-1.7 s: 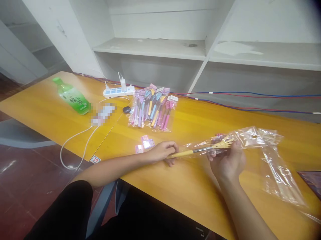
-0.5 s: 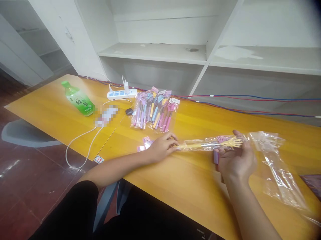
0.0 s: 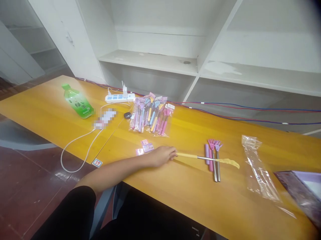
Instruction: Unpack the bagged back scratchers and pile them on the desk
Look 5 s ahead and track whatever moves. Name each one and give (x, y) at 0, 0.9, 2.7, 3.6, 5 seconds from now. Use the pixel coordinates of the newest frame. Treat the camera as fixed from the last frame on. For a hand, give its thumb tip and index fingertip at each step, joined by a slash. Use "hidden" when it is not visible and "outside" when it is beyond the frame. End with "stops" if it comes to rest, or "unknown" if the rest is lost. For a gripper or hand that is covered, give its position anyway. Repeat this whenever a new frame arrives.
yellow back scratcher with metal shaft: (207, 159) (207, 152) (239, 166) (219, 161) (225, 160)
yellow handle grip: (187, 155) (182, 152) (188, 148) (210, 151) (210, 151)
pink back scratcher with metal shaft: hidden hidden hidden (165, 118) (182, 166)
clear plastic bag: hidden hidden hidden (165, 118) (182, 166)
pink paper label: hidden hidden hidden (173, 107) (200, 143)
left hand: (176, 154)/(173, 158) (176, 155)/(177, 155) (197, 164)/(188, 145) (177, 135)/(178, 129) (192, 157)/(190, 155)

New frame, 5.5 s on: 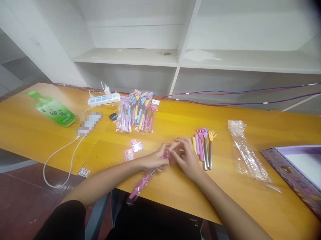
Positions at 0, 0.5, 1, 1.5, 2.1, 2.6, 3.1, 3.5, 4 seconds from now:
pink handle grip: (138, 189) (139, 189) (138, 191) (135, 187) (136, 188) (134, 184) (134, 184) (130, 180) (132, 189)
pink paper label: (174, 146) (168, 145) (166, 149) (171, 149) (170, 150) (175, 151) (175, 151) (185, 148) (143, 147)
left hand: (172, 166)/(174, 149) (172, 158)/(170, 160) (173, 163)/(172, 167) (172, 161)/(170, 168) (171, 165)/(171, 170) (173, 162)/(178, 163) (173, 162)/(177, 158) (175, 173)/(183, 173) (171, 165)/(165, 167)
right hand: (172, 149)/(172, 141) (171, 151)/(170, 147) (172, 152)/(171, 154) (175, 152)/(176, 151) (174, 153)/(174, 154) (183, 149)/(183, 145) (185, 148)/(180, 150) (187, 143)/(187, 148) (165, 150)/(162, 150)

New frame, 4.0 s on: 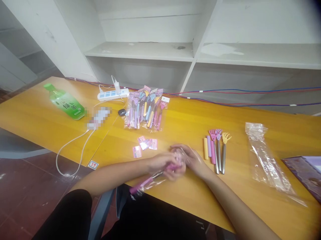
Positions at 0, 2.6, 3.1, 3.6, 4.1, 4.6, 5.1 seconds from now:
pink back scratcher with metal shaft: (157, 175) (200, 153) (198, 150) (198, 150) (197, 151) (198, 150) (190, 143)
pink handle grip: (141, 185) (181, 157) (180, 155) (181, 156) (180, 156) (181, 155) (176, 145)
clear plastic bag: (158, 175) (311, 141) (265, 153) (254, 143) (279, 146) (261, 148) (276, 156)
left hand: (183, 165)/(176, 167) (186, 164)/(179, 167) (186, 162)/(179, 166) (187, 162)/(179, 166) (186, 162)/(178, 166) (186, 162)/(179, 165) (176, 149)/(176, 150)
right hand: (176, 149)/(171, 149) (290, 121)/(295, 129) (278, 121)/(274, 121) (245, 150)/(250, 151) (289, 136)/(286, 140) (259, 137)/(264, 139) (189, 145)/(183, 143)

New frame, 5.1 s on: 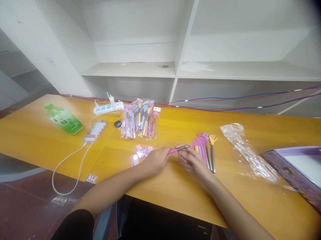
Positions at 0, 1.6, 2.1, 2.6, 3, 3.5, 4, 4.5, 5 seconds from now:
pink back scratcher with metal shaft: (183, 148) outside (226, 184) (222, 156) (221, 157) (218, 159) (218, 160) (219, 160) (225, 160)
pink handle grip: (171, 151) (193, 236) outside (182, 144) (193, 146) (192, 149) (193, 146) stops
left hand: (171, 155)/(171, 156) outside outside (196, 151)/(186, 141) (205, 159)/(197, 146) (197, 160)/(193, 149) (175, 144)/(177, 141) (158, 128)/(156, 121) (162, 126)/(161, 120)
right hand: (181, 150)/(177, 149) (213, 232)/outside unknown

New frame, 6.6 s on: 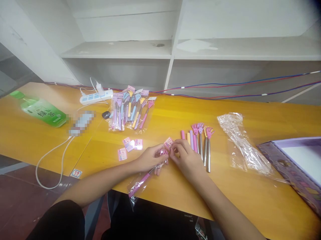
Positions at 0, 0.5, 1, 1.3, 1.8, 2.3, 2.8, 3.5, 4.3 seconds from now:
pink back scratcher with metal shaft: (150, 172) (150, 168) (149, 170) (149, 170) (148, 171) (143, 188) (143, 169) (171, 136) (181, 141)
clear plastic bag: (149, 173) (149, 169) (149, 170) (149, 171) (149, 171) (149, 190) (148, 166) (179, 124) (211, 128)
pink paper label: (169, 143) (171, 146) (172, 147) (172, 148) (187, 138) (159, 148) (135, 147) stops
left hand: (170, 154)/(169, 154) (170, 155)/(171, 152) (170, 157)/(173, 151) (170, 157)/(172, 149) (171, 160)/(173, 155) (168, 206)/(182, 195) (165, 160)/(166, 159) (162, 149)/(168, 148) (165, 155)/(166, 150)
right hand: (174, 148)/(172, 149) (186, 146)/(181, 145) (180, 146)/(176, 144) (179, 146)/(177, 147) (192, 136)/(191, 140) (162, 145)/(163, 145) (164, 133)/(156, 140) (172, 134)/(169, 136) (190, 131)/(203, 133)

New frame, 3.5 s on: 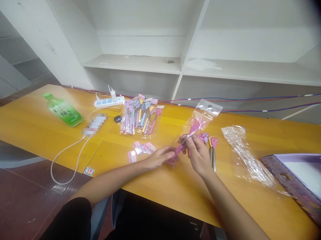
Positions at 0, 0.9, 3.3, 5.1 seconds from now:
pink back scratcher with metal shaft: (184, 141) (194, 145) (175, 163) (193, 186)
clear plastic bag: (192, 131) (223, 135) (265, 127) (249, 158)
left hand: (174, 152)/(178, 153) (176, 159)/(175, 154) (181, 171)/(181, 162) unknown
right hand: (185, 139)/(181, 141) (203, 137)/(213, 139) (274, 114)/(272, 124) (182, 179)/(194, 201)

